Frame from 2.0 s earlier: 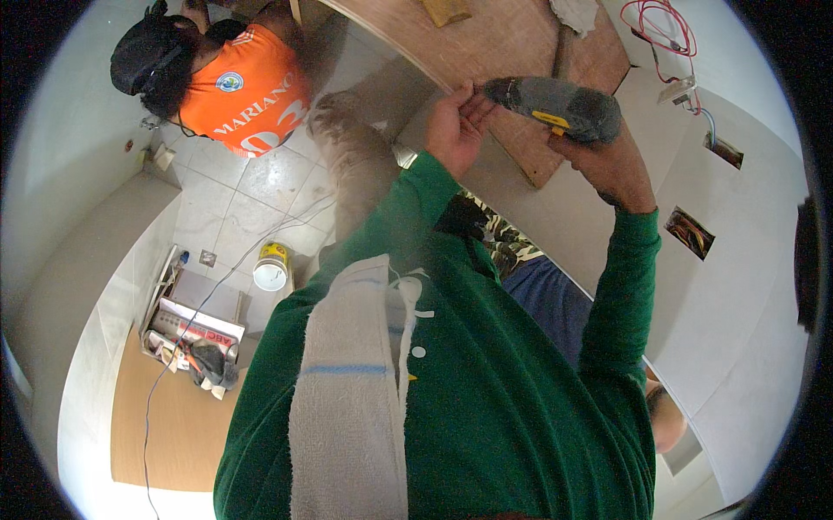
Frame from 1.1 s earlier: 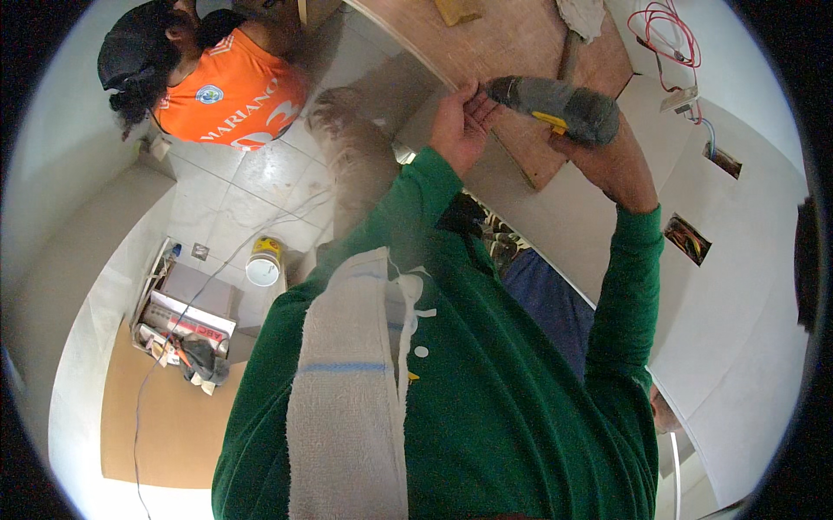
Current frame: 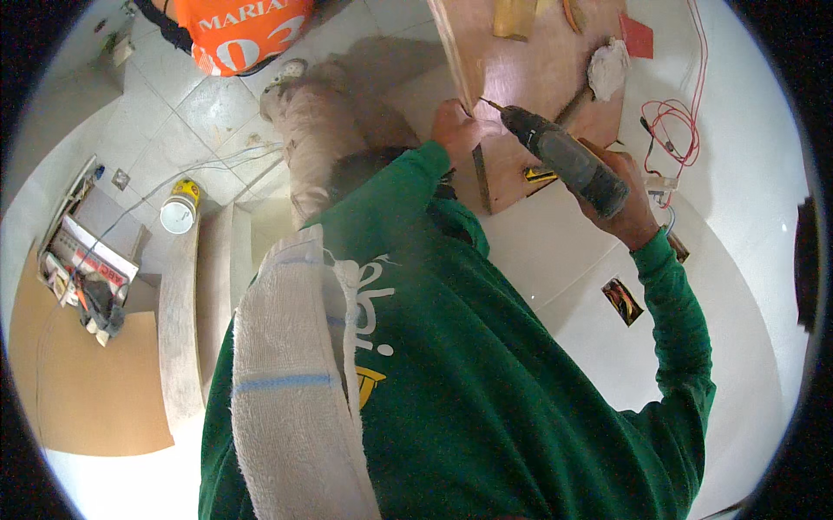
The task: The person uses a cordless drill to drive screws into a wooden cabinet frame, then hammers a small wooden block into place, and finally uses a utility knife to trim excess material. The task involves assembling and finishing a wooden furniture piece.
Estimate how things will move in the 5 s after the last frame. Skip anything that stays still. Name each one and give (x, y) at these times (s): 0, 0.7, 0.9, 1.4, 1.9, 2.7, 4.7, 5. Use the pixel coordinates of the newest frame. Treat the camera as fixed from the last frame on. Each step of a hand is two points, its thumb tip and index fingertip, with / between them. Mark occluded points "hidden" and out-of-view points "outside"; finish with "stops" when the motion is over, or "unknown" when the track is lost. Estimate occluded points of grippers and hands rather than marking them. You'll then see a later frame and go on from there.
grey and yellow cordless drill: (570, 161) (568, 154) (566, 153) (559, 149) (555, 149) (590, 108) (494, 88) (498, 85)
small dark screw: (482, 99) (482, 98) (484, 99) (482, 99) (482, 98) (465, 90) hidden hidden
left hand: (498, 131)/(490, 121) (497, 129)/(488, 122) (498, 129)/(489, 122) (498, 128)/(487, 123) (495, 124)/(481, 122) (449, 72)/(455, 63) unknown
right hand: (578, 183)/(570, 146) (572, 173)/(566, 140) (570, 169)/(566, 138) (567, 162)/(563, 135) (567, 158)/(559, 124) (608, 134)/(601, 98) (496, 118)/(516, 77) (500, 111)/(520, 74)

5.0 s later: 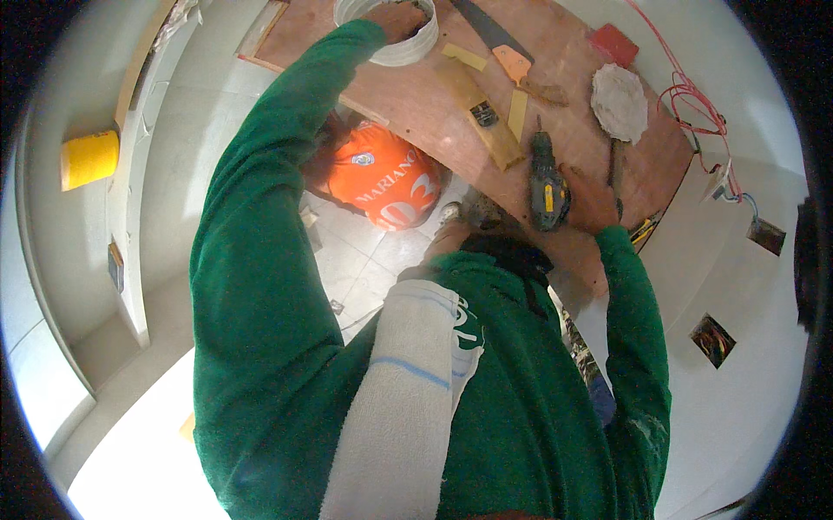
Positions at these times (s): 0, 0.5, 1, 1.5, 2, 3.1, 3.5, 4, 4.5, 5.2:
grey and yellow cordless drill: (548, 188) (549, 187) (547, 188) (549, 190) (554, 187) (531, 198) stops
small dark screw: hidden hidden hidden hidden hidden (515, 159) (529, 151) (431, 113) (424, 108) (423, 106)
left hand: (417, 25)/(415, 24) (411, 22)/(411, 19) (389, 14)/(389, 10) (381, 6)/outside (409, 82)/(418, 86) (490, 158)/(488, 161) (410, 137)/(417, 124) (396, 131)/(417, 105) (394, 132)/(413, 107) (407, 135)/(401, 129)
right hand: (565, 206)/(563, 166) (566, 204)/(564, 162) (565, 213)/(561, 165) (567, 212)/(565, 169) (571, 210)/(569, 164) (519, 165)/(518, 157) (530, 155)/(530, 152) (436, 115)/(433, 108) (426, 107)/(423, 103) (424, 106)/(422, 101)

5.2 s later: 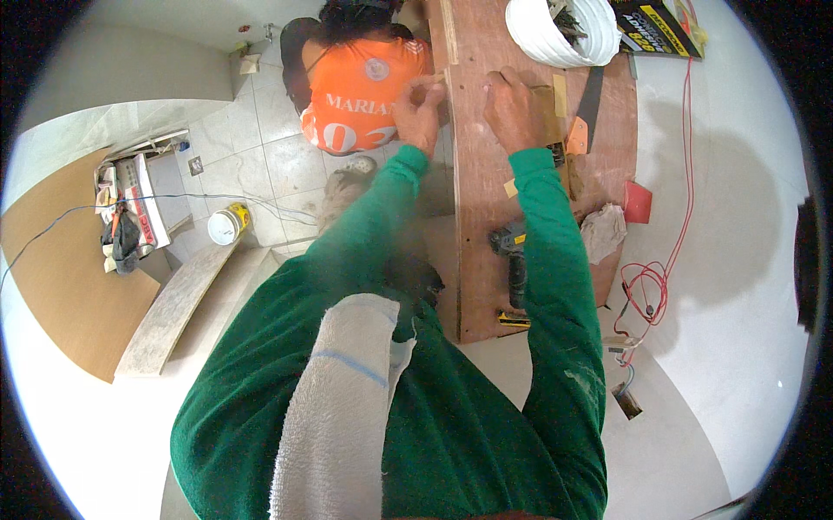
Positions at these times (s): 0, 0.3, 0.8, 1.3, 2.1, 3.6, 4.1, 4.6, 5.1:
grey and yellow cordless drill: (517, 243) (517, 243) (517, 243) (517, 243) (517, 243) (543, 83) (544, 75) stops
left hand: (444, 87)/(441, 77) (442, 76)/(452, 74) (439, 76)/(472, 80) (469, 89)/(469, 75) (479, 91)/(479, 81) (481, 95)/(490, 83) stops
right hand: (489, 87)/(492, 82) (491, 87)/(495, 82) (490, 90)/(493, 85) (489, 87)/(490, 80) (539, 253)/(569, 229) (552, 128)/(557, 124) (549, 113)/(559, 111) (558, 122)/(564, 101) (560, 123)/(567, 108)

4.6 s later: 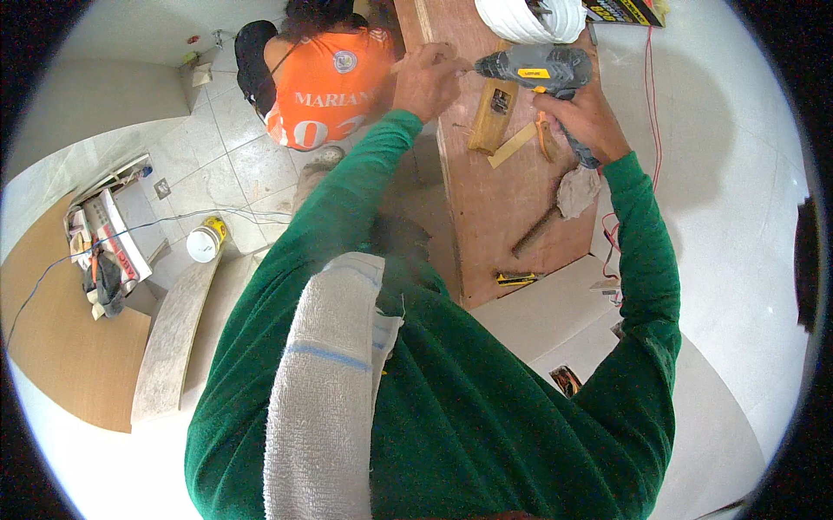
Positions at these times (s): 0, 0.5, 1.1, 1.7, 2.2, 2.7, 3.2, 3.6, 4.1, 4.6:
wooden hand plane: (493, 113) (493, 113) (493, 113) (493, 113) (493, 113) (493, 113) (493, 113) (519, 115) (530, 118) (530, 118)
thin pale wood strip: (512, 146) (512, 146) (512, 146) (512, 146) (512, 146) (512, 146) (512, 146) (533, 169) (549, 173) (549, 173)
left hand: (455, 77)/(467, 69) (456, 79)/(466, 66) (452, 79)/(462, 69) (456, 82)/(464, 71) (458, 78)/(464, 72) (458, 79)/(463, 72) (461, 101)/(459, 78) (505, 176)/(503, 136) (471, 99)/(464, 92) (473, 108)/(468, 98)
right hand: (535, 99)/(539, 79) (537, 99)/(542, 85) (523, 94)/(522, 66) (528, 97)/(527, 69) (528, 98)/(526, 68) (528, 97)/(525, 68) (527, 96)/(524, 68) (527, 98)/(527, 72) (534, 111)/(537, 92) (536, 105)/(539, 87)

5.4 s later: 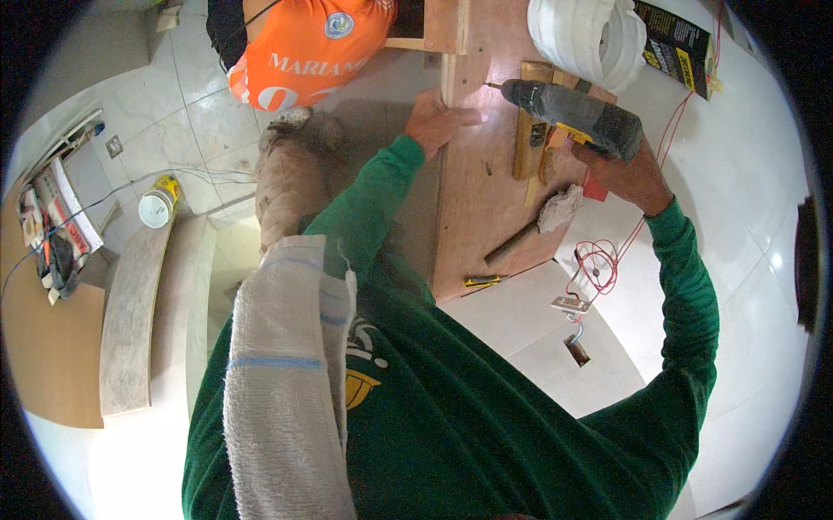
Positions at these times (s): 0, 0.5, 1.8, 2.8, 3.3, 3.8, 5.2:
grey and yellow cordless drill: (578, 118) (576, 120) (567, 111) (562, 255) (529, 273) (506, 291) (507, 248)
small dark screw: (489, 168) (489, 168) (489, 168) (526, 221) (538, 240) (522, 272) (494, 250)
left hand: (482, 119)/(477, 103) (483, 122)/(475, 107) (492, 121)/(486, 100) (486, 163)/(500, 159) (486, 190)/(489, 184) (471, 206)/(474, 199) (454, 191)/(458, 190)
right hand: (568, 147)/(570, 124) (574, 152)/(585, 126) (583, 121)/(572, 87) (548, 262)/(561, 249) (513, 282)/(523, 270) (488, 300)/(500, 285) (496, 264)/(518, 254)

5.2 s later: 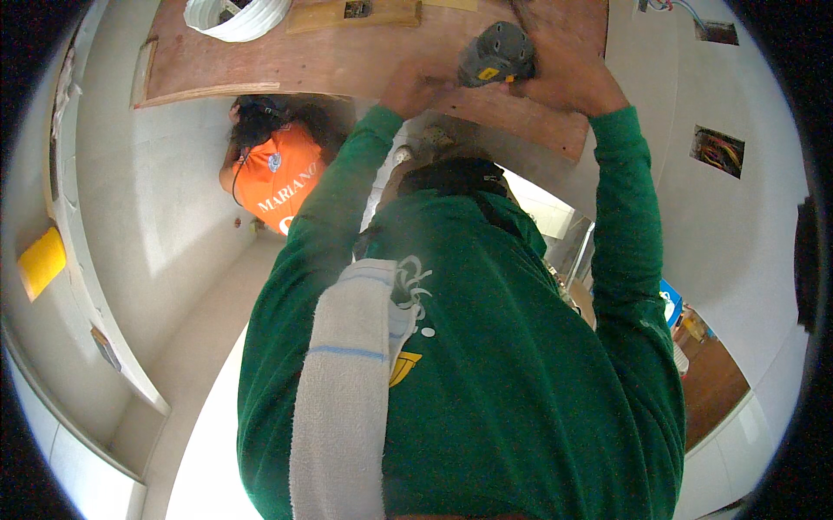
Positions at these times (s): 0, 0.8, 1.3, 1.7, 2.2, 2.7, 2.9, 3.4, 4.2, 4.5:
grey and yellow cordless drill: (497, 57) (499, 62) (496, 54) (501, 53) (506, 63) (509, 65) (510, 67) (517, 71) (526, 81) (531, 79)
small dark screw: (452, 83) (457, 90) hidden hidden hidden (467, 92) (469, 93) (475, 94) stops
left hand: (446, 86)/(448, 81) (457, 95)/(460, 85) (454, 87)/(456, 82) (458, 87)/(459, 81) (465, 94)/(461, 88) (466, 95)/(461, 87) (467, 97)/(462, 89) (467, 96)/(470, 95) (461, 95)/(462, 84) (485, 139)/(465, 125)
right hand: (512, 78)/(517, 46) (518, 94)/(517, 67) (521, 88)/(518, 57) (525, 89)/(522, 61) (517, 92)/(526, 70) (515, 92)/(516, 60) (522, 95)/(518, 62) (526, 98)/(513, 51) (535, 101)/(532, 75) (543, 107)/(543, 87)

